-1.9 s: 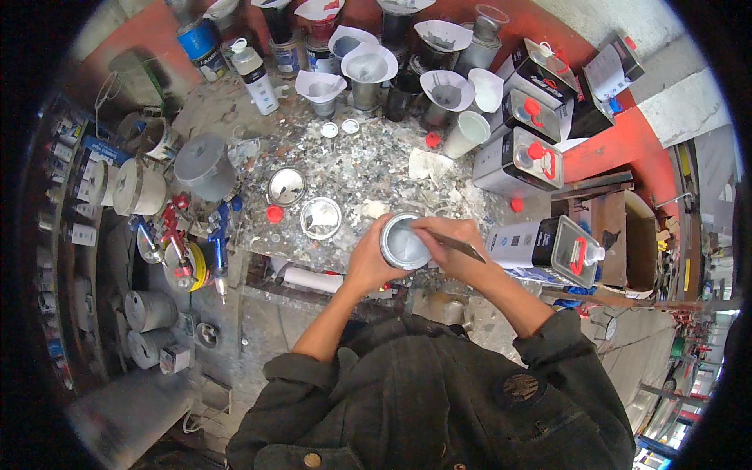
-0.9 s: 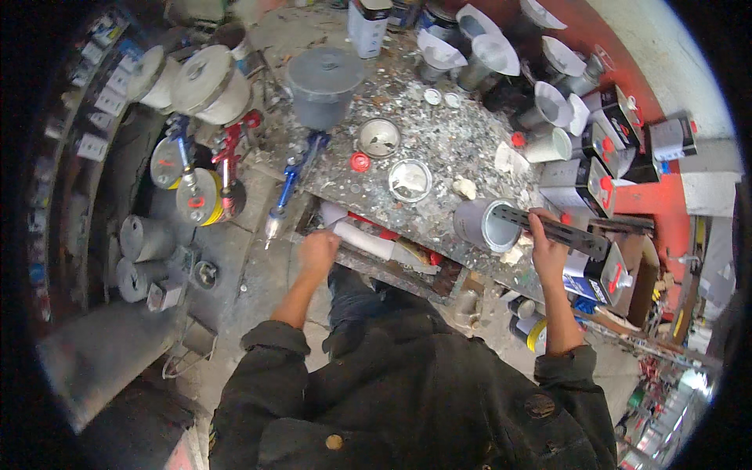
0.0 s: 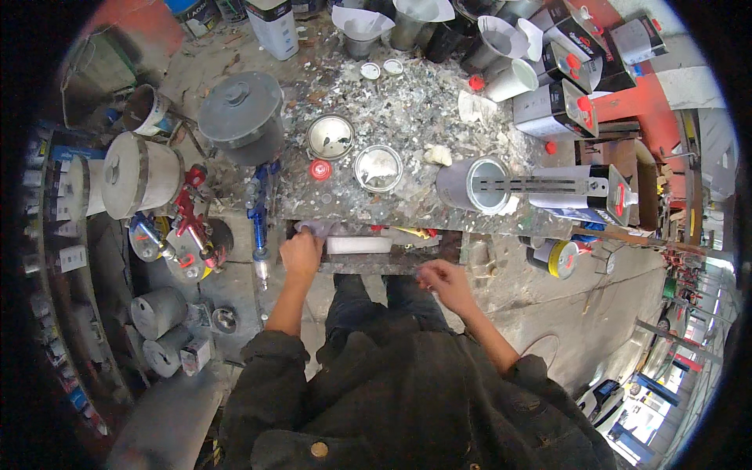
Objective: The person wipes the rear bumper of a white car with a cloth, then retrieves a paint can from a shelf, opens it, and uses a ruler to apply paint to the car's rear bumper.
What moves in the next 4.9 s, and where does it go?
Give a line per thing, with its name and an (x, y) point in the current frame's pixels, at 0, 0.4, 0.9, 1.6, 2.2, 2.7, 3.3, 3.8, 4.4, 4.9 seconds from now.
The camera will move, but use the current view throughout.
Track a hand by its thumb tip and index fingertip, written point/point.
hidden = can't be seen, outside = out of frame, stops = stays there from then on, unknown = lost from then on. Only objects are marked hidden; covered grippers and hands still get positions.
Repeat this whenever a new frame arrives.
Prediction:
workbench drawer: (376, 250) (376, 248) (364, 278) (359, 277) (370, 270) (393, 250) stops
clear plastic cup: hidden hidden hidden (400, 247) (404, 266) (427, 256) (437, 219) (420, 166) (425, 138) (452, 122)
left hand: (318, 238)/(306, 238) (329, 270)/(335, 259) (320, 320)/(329, 305) (318, 324)/(329, 307) (358, 294)/(363, 276) (413, 277)/(421, 238) (427, 239)/(419, 199) (416, 187)/(393, 148) (421, 161)/(399, 123) (428, 144)/(421, 104)
right hand: (425, 271)/(423, 268) (415, 277)/(412, 263) (395, 296)/(396, 292) (392, 252)/(392, 254) (404, 278)/(403, 281) (484, 241)/(484, 239) (505, 188)/(502, 176) (501, 188)/(499, 177) (520, 182)/(517, 174) (519, 187)/(518, 177)

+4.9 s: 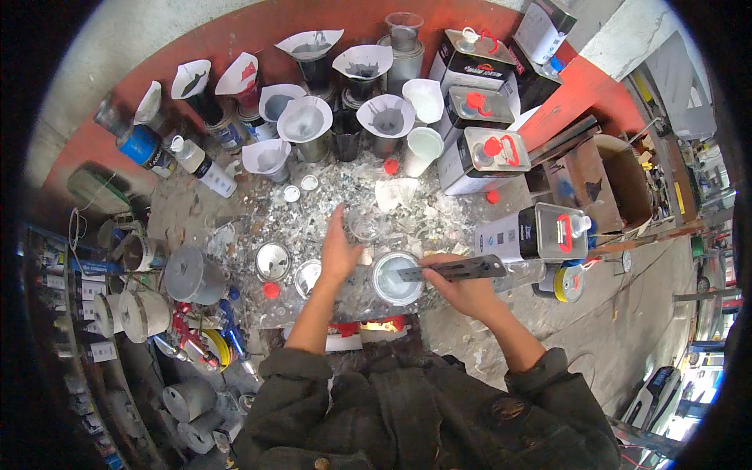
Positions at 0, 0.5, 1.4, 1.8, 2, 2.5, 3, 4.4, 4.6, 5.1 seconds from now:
small open paint can: (398, 277) (399, 275) (419, 282) (417, 280) (418, 282) (421, 281) (404, 276) (349, 248) (346, 239) (331, 215)
metal mixing ruler: (452, 270) (444, 296) (459, 304) (473, 311) (464, 300) (473, 318) (455, 302) (447, 286) (410, 271) (461, 210)
left hand: (358, 243)/(339, 211) (408, 304)/(379, 251) (411, 304)/(400, 255) (411, 303)/(400, 254) (410, 304)/(399, 253) (411, 303)/(401, 252) (397, 294)/(381, 240) (353, 280)/(315, 217) (349, 266)/(316, 213) (334, 245)/(305, 191)
right hand: (425, 273)/(424, 263) (421, 288)/(409, 278) (433, 298)/(429, 292) (437, 301)/(434, 293) (434, 296)/(430, 289) (430, 306)/(425, 298) (426, 299)/(425, 295) (390, 279)/(383, 269) (383, 265)/(377, 253) (422, 212)/(416, 202)

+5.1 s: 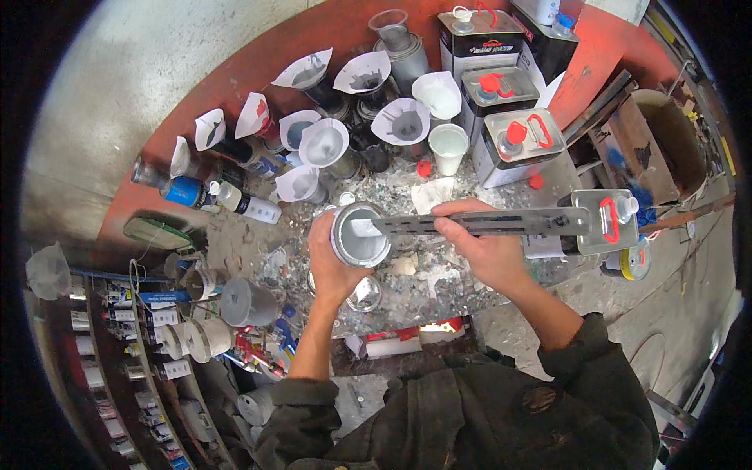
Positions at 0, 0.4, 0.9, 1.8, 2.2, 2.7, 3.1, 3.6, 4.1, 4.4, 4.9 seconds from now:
metal mixing ruler: (472, 223) (487, 223) (492, 231) (477, 236) stops
left hand: (374, 259)/(335, 214) (368, 254)/(334, 210) (366, 254)/(339, 208) (368, 253)/(367, 206) (368, 250)/(373, 204) (369, 246)/(376, 203) (370, 246)/(375, 202) (367, 248)/(359, 200) (369, 250)/(367, 202) (368, 248)/(371, 203) (364, 246)/(374, 204)
right hand: (438, 226)/(433, 216) (455, 223)/(449, 211) (464, 228)/(462, 219) (448, 231)/(445, 226) stops

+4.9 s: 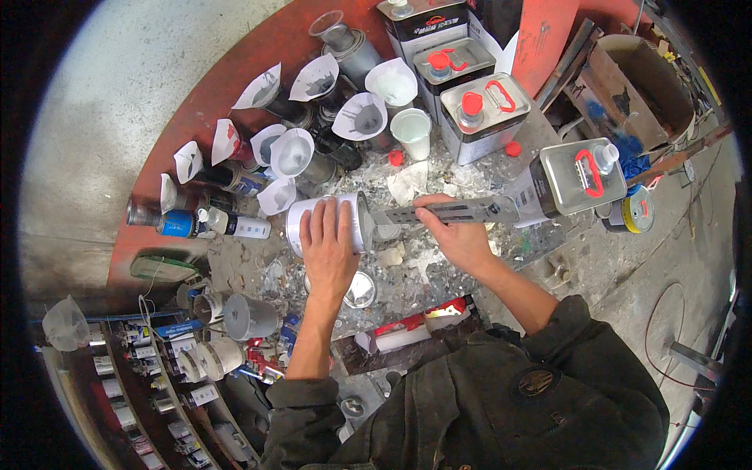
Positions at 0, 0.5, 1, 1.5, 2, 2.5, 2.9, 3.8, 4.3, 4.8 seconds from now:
metal mixing ruler: (449, 211) (447, 212) (451, 210) (450, 209) (444, 217) (426, 210) (409, 206) (473, 329) (447, 435) outside
clear plastic cup: (384, 226) (384, 226) (384, 226) (384, 226) (384, 226) (384, 226) (384, 226) (398, 290) (411, 402) outside
left hand: (345, 244)/(343, 202) (346, 245)/(339, 202) (350, 246)/(328, 200) (352, 244)/(324, 199) (354, 233)/(304, 212) (355, 240)/(309, 233) (397, 267)/(369, 253) (412, 299)/(378, 278) (424, 404)/(391, 407) outside
right hand: (419, 215)/(417, 207) (419, 212)/(416, 206) (421, 211)/(418, 205) (412, 213)/(409, 206) (408, 224)/(403, 215) (399, 218)/(395, 209) (388, 216)/(385, 210) (433, 321)/(407, 322) (430, 432)/(413, 439) outside

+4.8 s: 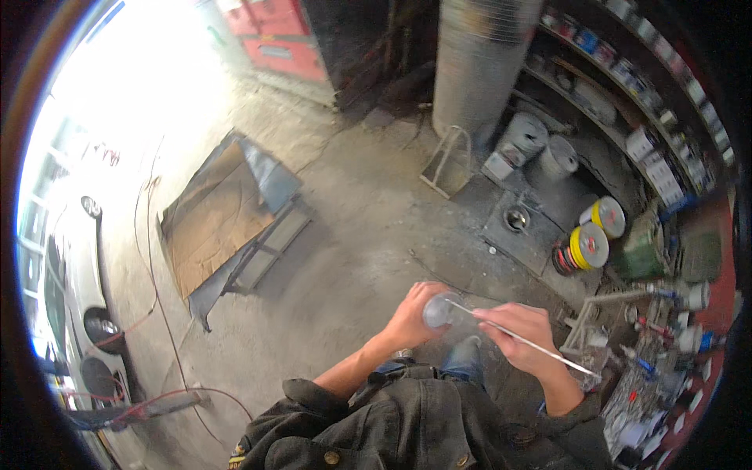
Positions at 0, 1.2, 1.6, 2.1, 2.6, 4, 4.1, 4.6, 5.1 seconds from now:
metal mixing ruler: (517, 337) (256, 47) (224, 50) (181, 60) (172, 53) (177, 41) (178, 38) (186, 28) (205, 14)
clear plastic cup: (441, 311) (254, 81) (222, 78) (184, 78) (167, 72) (176, 51) (176, 48) (187, 36) (205, 20)
left hand: (448, 324)/(450, 292) (262, 80)/(249, 81) (227, 78)/(218, 78) (189, 77)/(182, 80) (171, 73)/(165, 73) (177, 51)/(175, 51) (178, 48)/(177, 48) (187, 36)/(188, 35) (206, 21)/(206, 19)
right hand: (483, 332)/(479, 317) (251, 57)/(244, 56) (217, 60)/(215, 60) (181, 67)/(177, 67) (167, 62)/(164, 63) (173, 45)/(174, 45) (174, 43)/(175, 43) (184, 31)/(184, 31) (202, 16)/(203, 15)

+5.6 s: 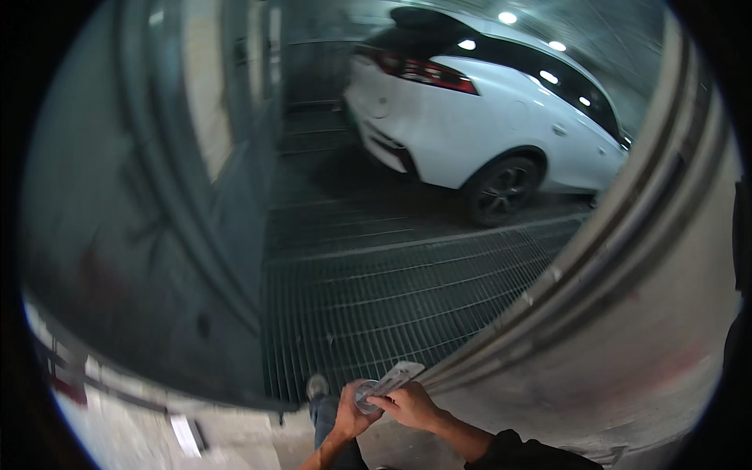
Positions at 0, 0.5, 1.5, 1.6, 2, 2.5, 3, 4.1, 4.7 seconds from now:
metal mixing ruler: (392, 382) (414, 217) (562, 158) (572, 160) (608, 164) (625, 168) (620, 154) (598, 133) (596, 130)
clear plastic cup: (368, 397) (368, 257) (529, 165) (541, 165) (579, 164) (603, 166) (607, 160) (595, 146) (595, 146)
left hand: (381, 411)/(364, 385) (381, 272)/(373, 244) (531, 174)/(532, 160) (543, 173)/(544, 161) (579, 169)/(582, 162) (603, 170)/(604, 164) (609, 164)/(608, 158) (598, 149)/(592, 143) (599, 148)/(591, 143)
right hand: (370, 402)/(369, 394) (379, 219)/(378, 211) (546, 150)/(546, 147) (557, 153)/(558, 149) (592, 153)/(592, 154) (612, 161)/(613, 160) (615, 154)/(615, 155) (598, 138)/(597, 140) (595, 131)/(594, 133)

